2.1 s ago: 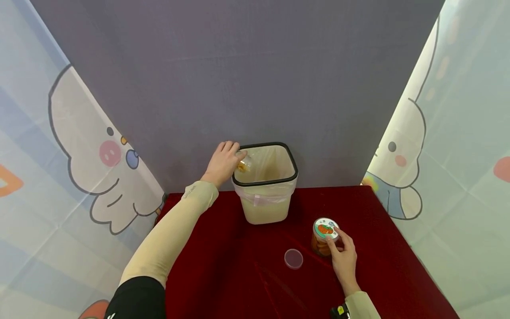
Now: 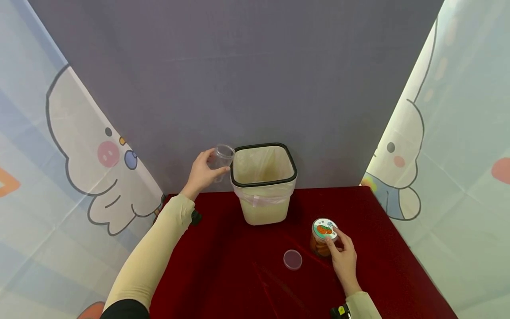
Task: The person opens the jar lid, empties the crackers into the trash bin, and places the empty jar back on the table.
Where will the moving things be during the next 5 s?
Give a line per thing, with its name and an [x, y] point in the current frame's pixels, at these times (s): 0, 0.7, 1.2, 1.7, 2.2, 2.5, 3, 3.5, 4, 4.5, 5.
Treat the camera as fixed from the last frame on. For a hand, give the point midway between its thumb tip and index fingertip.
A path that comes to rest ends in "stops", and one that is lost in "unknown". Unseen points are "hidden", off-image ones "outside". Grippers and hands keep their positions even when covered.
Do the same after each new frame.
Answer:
small clear plastic jar: [222, 161] [211, 186] [210, 209] [218, 230] [220, 234] stops
left hand: [219, 158] [210, 184] [209, 210] [217, 231] [220, 237] [219, 237] [216, 242] [212, 257] [232, 264] [244, 266] [246, 264]

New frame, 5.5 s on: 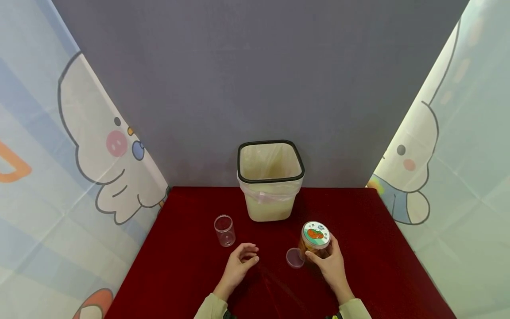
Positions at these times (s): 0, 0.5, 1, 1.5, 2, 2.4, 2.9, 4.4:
cracker jar with orange-and-green picture lid: [315, 241] [298, 250] [290, 255] [286, 259] [283, 263] [284, 263] [284, 263] [286, 258]
left hand: [256, 257] [268, 254] [276, 253] [282, 259] [287, 268] [287, 268] [286, 267] [286, 259]
right hand: [319, 246] [301, 256] [291, 262] [287, 266] [284, 269] [284, 271] [285, 270] [282, 266]

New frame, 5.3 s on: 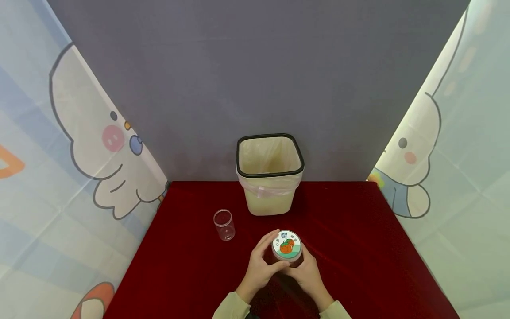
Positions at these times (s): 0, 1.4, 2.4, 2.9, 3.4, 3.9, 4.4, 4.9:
right hand: [284, 257] [281, 266] [282, 262] [281, 265] [280, 267] [282, 267] [280, 264] [281, 269]

